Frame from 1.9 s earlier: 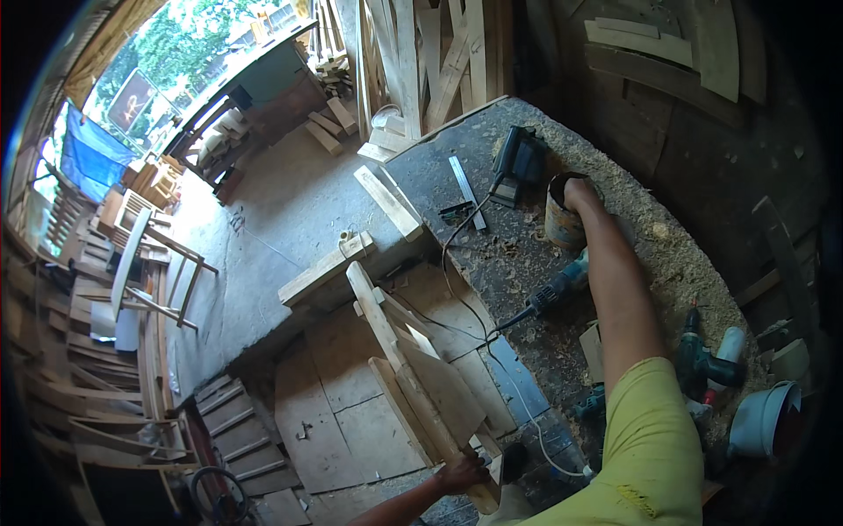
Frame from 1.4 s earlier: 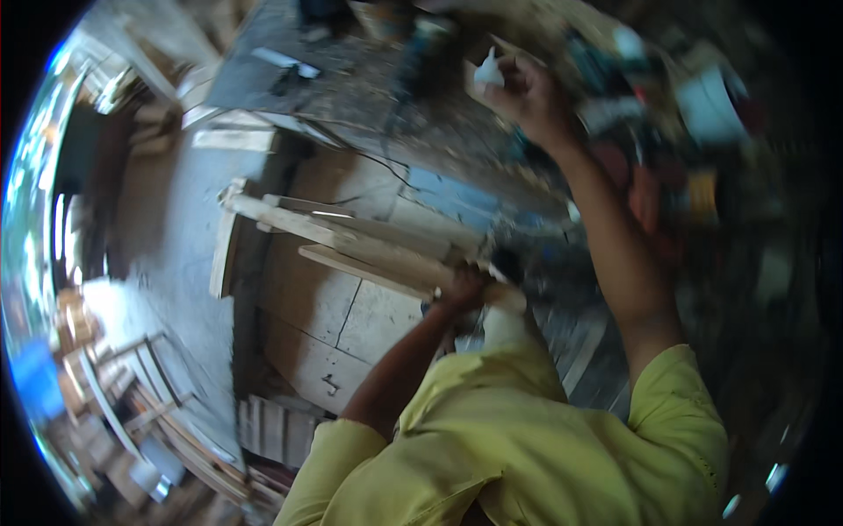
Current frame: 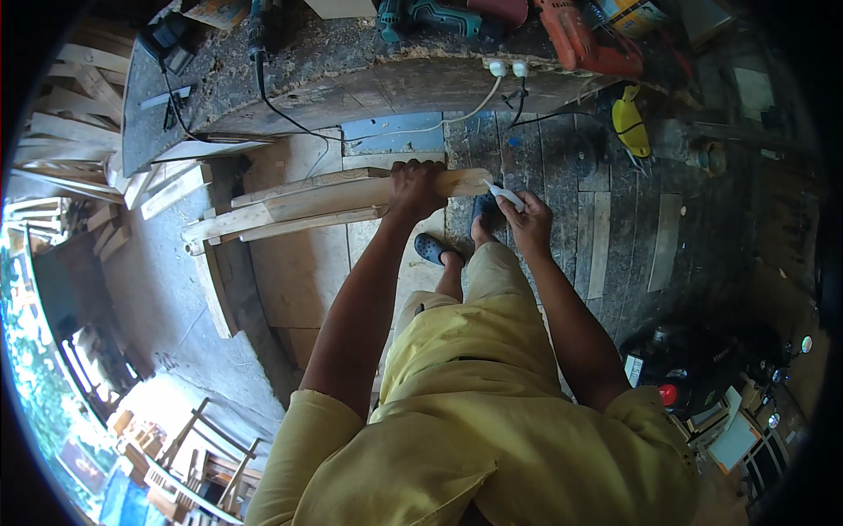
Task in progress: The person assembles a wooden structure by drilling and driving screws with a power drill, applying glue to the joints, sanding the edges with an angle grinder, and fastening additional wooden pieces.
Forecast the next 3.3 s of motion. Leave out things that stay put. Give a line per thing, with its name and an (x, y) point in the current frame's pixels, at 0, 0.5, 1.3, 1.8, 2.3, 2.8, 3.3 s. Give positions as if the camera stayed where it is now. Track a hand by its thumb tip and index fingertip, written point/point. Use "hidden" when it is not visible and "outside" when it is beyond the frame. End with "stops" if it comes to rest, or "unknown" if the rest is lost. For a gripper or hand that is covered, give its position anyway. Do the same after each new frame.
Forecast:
wooden folding chair frame: (340, 201) (340, 201) (342, 201) (329, 204) (330, 226) (339, 220) (343, 218)
small white glue bottle: (507, 197) (507, 197) (511, 193) (528, 96) outside outside outside
left hand: (444, 199)/(443, 173) (444, 204)/(444, 173) (443, 203)/(445, 171) (445, 201)/(445, 176) (451, 219)/(443, 199) (450, 217)/(452, 198) (453, 204)/(456, 192)
right hand: (500, 199)/(505, 201) (501, 197)/(507, 204) (505, 200)/(508, 198) (524, 105)/(529, 91) outside outside (279, 50)/(302, 38)

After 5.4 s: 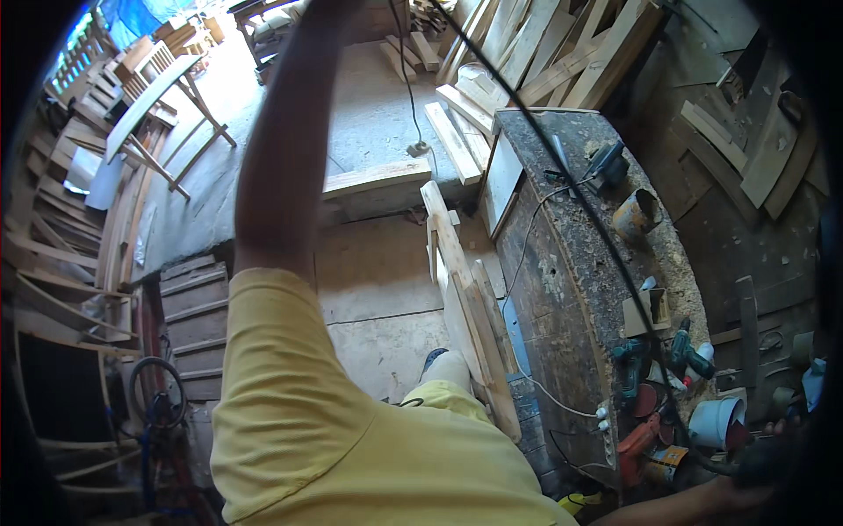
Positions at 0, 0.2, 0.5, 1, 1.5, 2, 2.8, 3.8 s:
wooden folding chair frame: (470, 309) (470, 309) (470, 309) (470, 309) (470, 309) (470, 309) (476, 320) (476, 334)
angle grinder with sanding disc: hidden (761, 443) (710, 450) (643, 484) (608, 501) (597, 510) (556, 501) (515, 466)
white extension socket with plug: (418, 149) (229, 123) (404, 279) (412, 331) (412, 331) (412, 331) (412, 331) hidden
left hand: outside (194, 39)/(206, 20) (234, 224)/(253, 218) (581, 466)/(601, 430) outside/(582, 488) (512, 463)/(519, 447) (505, 384)/(535, 352) (480, 357)/(518, 341)

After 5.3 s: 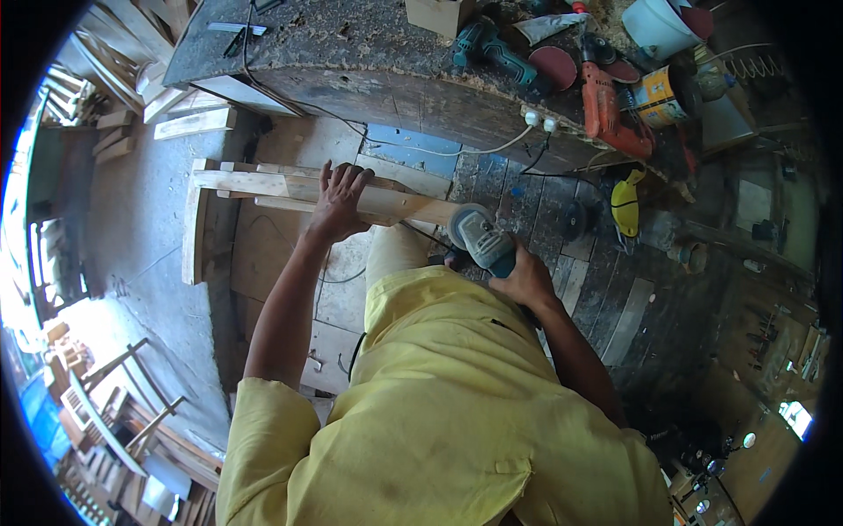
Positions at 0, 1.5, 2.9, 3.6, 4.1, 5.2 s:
wooden folding chair frame: (358, 197) (276, 260) (285, 185) (297, 156) (362, 197) (285, 207)
angle grinder with sanding disc: (489, 246) (388, 180) (192, 52) (188, 44) stops
left hand: (367, 224)/(371, 172) (418, 247)/(391, 189) (196, 71)/(187, 68) (340, 213)/(344, 136) (341, 222)/(360, 174) (202, 212)/(206, 163)
right hand: (493, 282)/(509, 233) (409, 156)/(373, 136) (380, 224)/(385, 171) (347, 196)/(356, 147) (495, 263)/(520, 253) (351, 242)/(366, 219)

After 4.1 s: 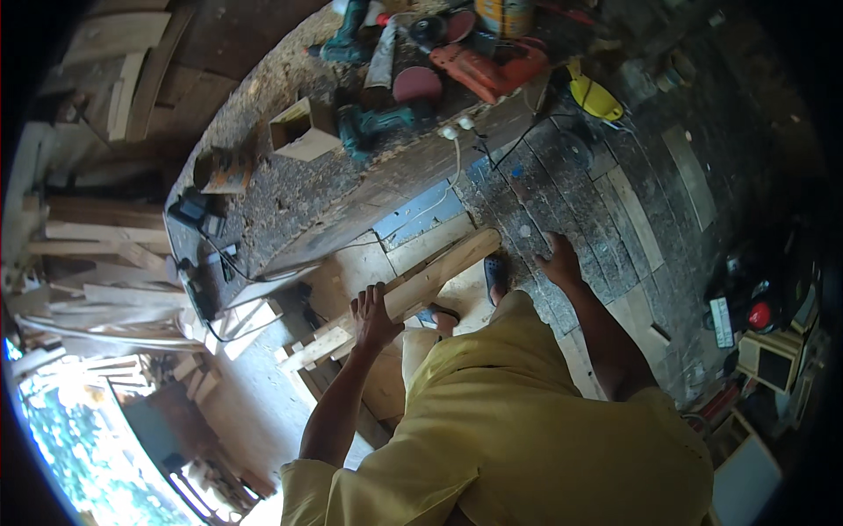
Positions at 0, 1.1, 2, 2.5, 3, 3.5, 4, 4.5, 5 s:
wooden folding chair frame: (398, 300) (348, 354) (362, 344) (353, 355) (356, 357) (370, 358) (415, 327) (446, 294) (460, 289)
left hand: (402, 326)/(384, 285) (304, 390)/(279, 359) (355, 365)/(323, 339) (344, 356)/(327, 338) (351, 361)/(334, 342) (351, 371)/(337, 346) (372, 367)/(355, 338) (508, 263)/(484, 228) (542, 245)/(525, 221)
right hand: (536, 254)/(547, 229) (409, 341)/(405, 319) (402, 317)/(396, 298) (395, 324)/(386, 302) (394, 342)/(380, 316) (462, 316)/(445, 282) (571, 242)/(553, 208) (553, 227)/(542, 191) (553, 232)/(538, 203)

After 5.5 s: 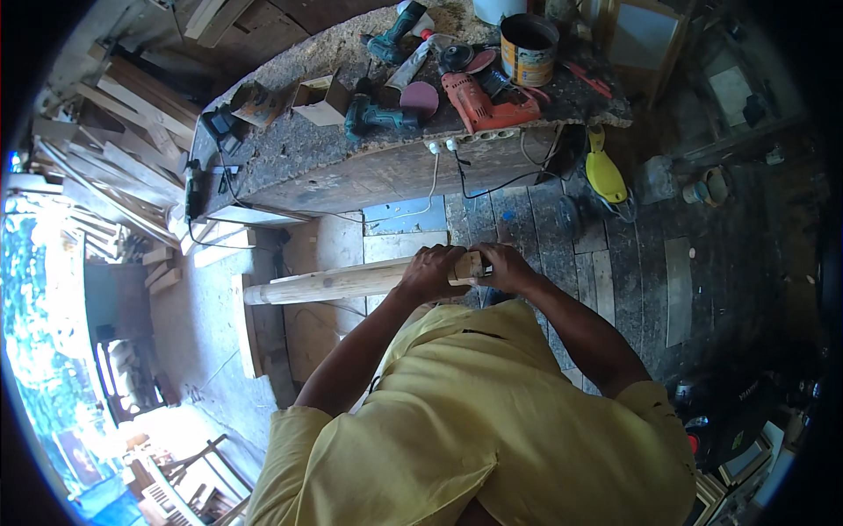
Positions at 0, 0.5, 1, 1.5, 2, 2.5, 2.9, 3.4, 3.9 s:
wooden folding chair frame: (366, 280) (351, 276) (321, 285) (251, 298) (242, 320) (254, 334) (258, 333) (324, 297) (352, 282)
left hand: (467, 288)/(463, 253) (452, 285)/(446, 253) (363, 303)/(358, 270) (268, 313)/(256, 281) (256, 354)/(245, 325) (269, 377)/(256, 350) (269, 370)/(256, 341) (312, 329)/(300, 301) (332, 303)/(323, 278)
right hand: (475, 282)/(473, 252) (450, 287)/(451, 260) (405, 305)/(395, 266) (310, 305)/(301, 278) (285, 334)/(273, 319) (271, 343)/(294, 343) (284, 331)/(306, 334) (348, 285)/(373, 291) (362, 272)/(391, 278)

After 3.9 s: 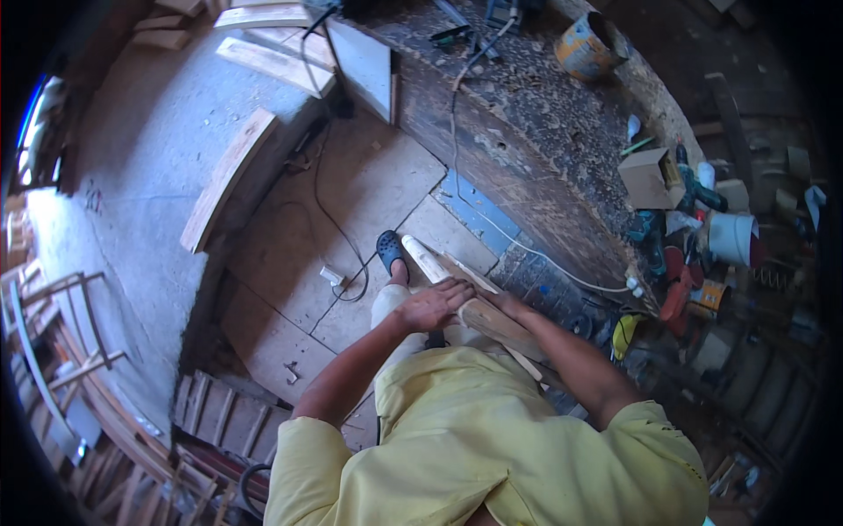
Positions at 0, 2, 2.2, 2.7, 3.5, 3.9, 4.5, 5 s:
wooden folding chair frame: (472, 300) (525, 326) (532, 325) (544, 336) (539, 338) (521, 331) (520, 325) (500, 309)
teal cordless drill: (695, 192) (695, 192) (695, 192) (695, 192) (695, 192) (686, 182) (628, 299) (511, 316)
left hand: (458, 322)/(472, 291) (444, 298)/(454, 269) (451, 303)/(465, 270) (464, 293)/(454, 264) (465, 301)/(437, 278) (472, 301)/(460, 294) (495, 296)/(459, 281) (495, 296)/(460, 276)
right hand: (479, 291)/(484, 307) (540, 357)/(548, 325) (543, 364)/(556, 334) (643, 258)/(662, 239) (686, 202)/(689, 197) (701, 187)/(697, 164) (617, 315)/(616, 310) (526, 331)/(529, 317)

